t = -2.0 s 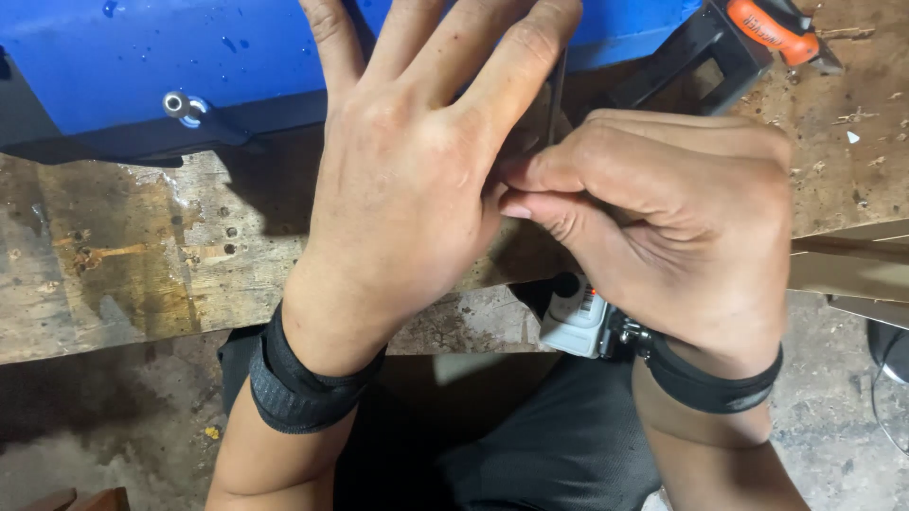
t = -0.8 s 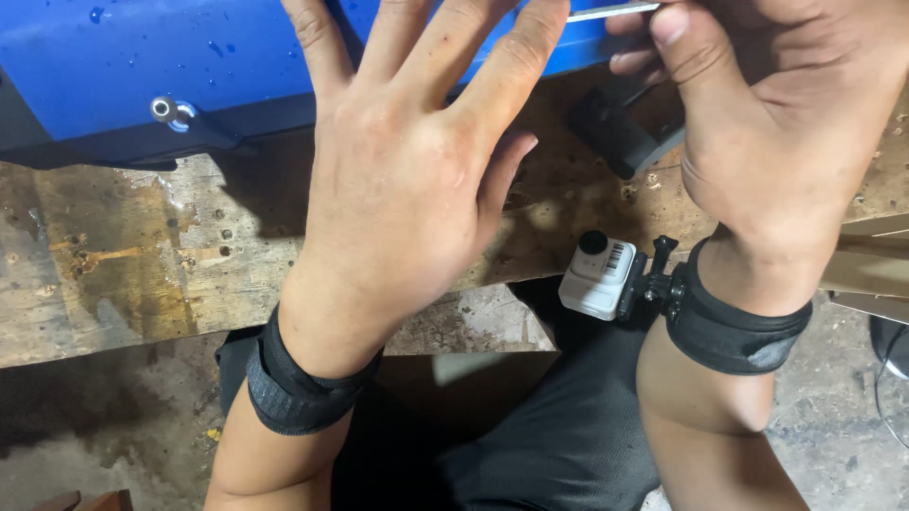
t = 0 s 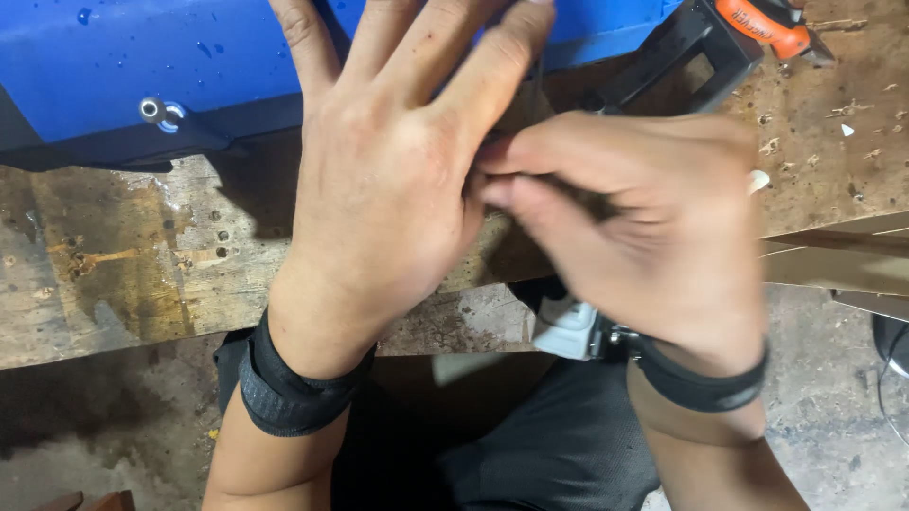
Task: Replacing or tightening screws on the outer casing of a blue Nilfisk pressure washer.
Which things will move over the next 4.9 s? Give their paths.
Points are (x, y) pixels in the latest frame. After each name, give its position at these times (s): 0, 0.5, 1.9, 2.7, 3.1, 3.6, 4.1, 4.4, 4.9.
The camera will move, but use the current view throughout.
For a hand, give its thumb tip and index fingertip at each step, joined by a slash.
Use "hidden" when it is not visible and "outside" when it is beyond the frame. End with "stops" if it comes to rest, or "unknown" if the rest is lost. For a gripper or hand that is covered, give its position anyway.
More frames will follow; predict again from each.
metal hex key: (540, 78) (606, 53) (599, 27) (520, 84) (522, 87) (583, 40) (619, 12) (628, 6) (624, 26)
left hand: (479, 132)/(521, 15) (492, 140)/outside (499, 136)/outside (461, 127)/(507, 19) (470, 144)/(514, 4) (486, 136)/outside (501, 130)/outside (502, 127)/outside (502, 130)/(555, 14)
right hand: (519, 166)/(512, 156) (641, 102)/(624, 56) (674, 66)/(649, 58) (488, 176)/(485, 160) (496, 171)/(511, 160) (616, 110)/(611, 99) unknown

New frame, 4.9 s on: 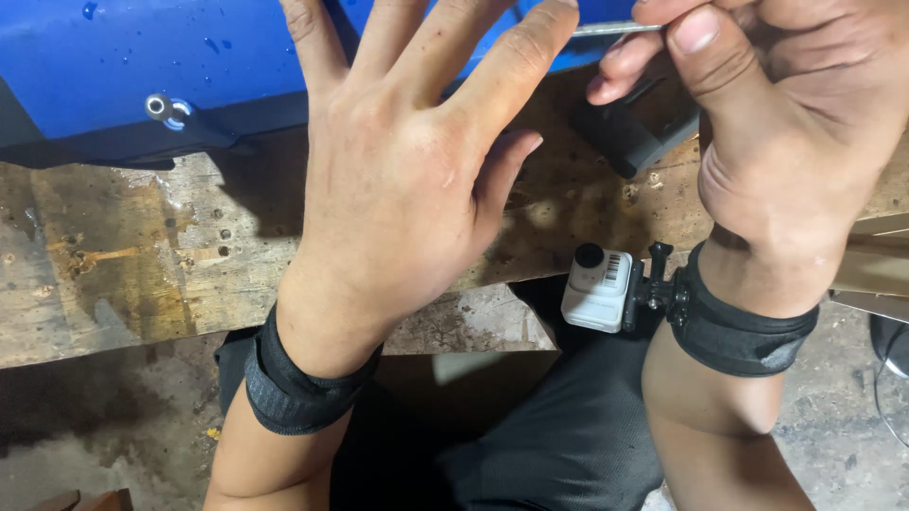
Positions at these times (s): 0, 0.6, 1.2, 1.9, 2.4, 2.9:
metal hex key: (619, 28) (613, 11) (626, 26) (608, 71) hidden hidden
left hand: (501, 134)/(553, 18) (490, 144)/(552, 4) (500, 139)/(559, 5) (501, 132)/(546, 17) (490, 113)/(528, 41) (501, 60)/outside
right hand: (717, 33)/(711, 23) (675, 32)/(663, 20) (683, 83)/(674, 62) (658, 129)/(652, 93) (561, 129)/(539, 92) (511, 110)/(485, 49)

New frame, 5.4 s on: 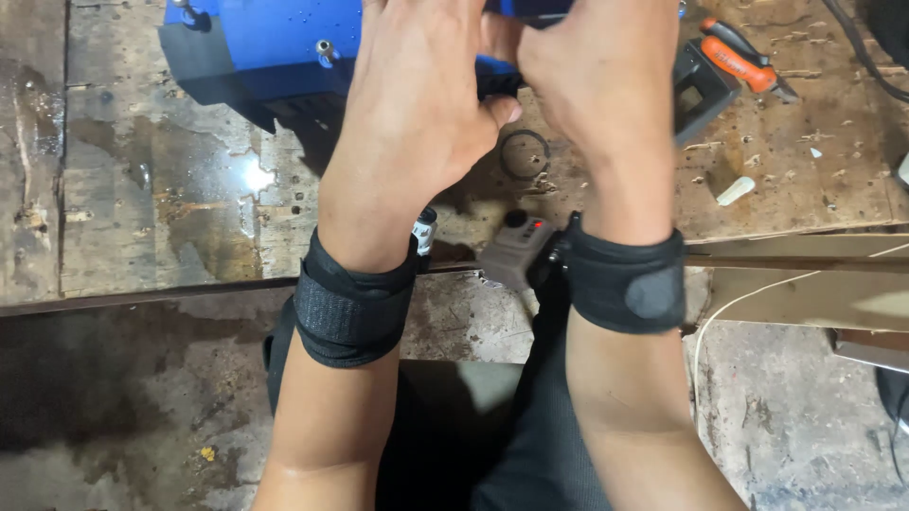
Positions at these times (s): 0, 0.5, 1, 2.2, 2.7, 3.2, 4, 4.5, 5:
blue pressure washer: (348, 31) (348, 31) (429, 40) (442, 96) (427, 101) (459, 98) (457, 106) stops
right hand: (525, 14)/outside (576, 25)/(584, 1) outside/(630, 0) (611, 73)/(600, 105) (696, 87)/(687, 116) (683, 165)/(679, 176) unknown

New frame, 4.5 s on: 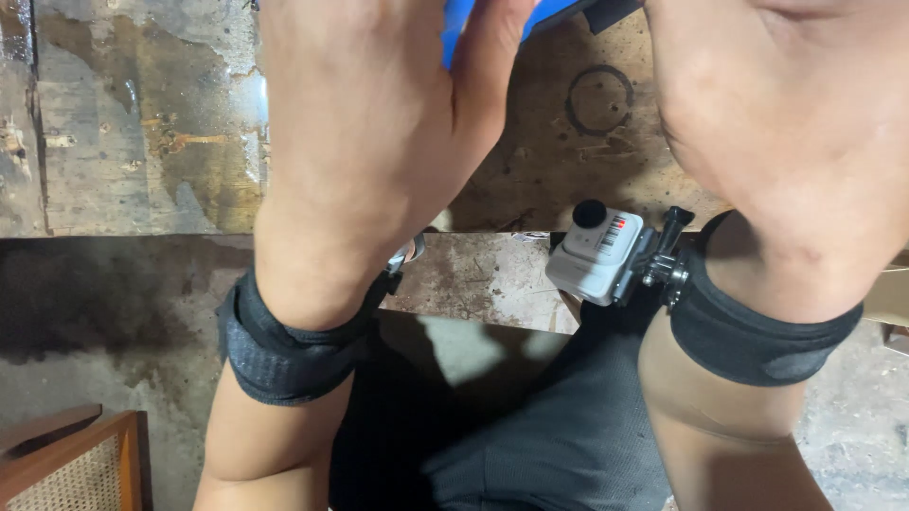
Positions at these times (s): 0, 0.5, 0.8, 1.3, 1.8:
metal hex key: hidden hidden (643, 29) (598, 51) (492, 25)

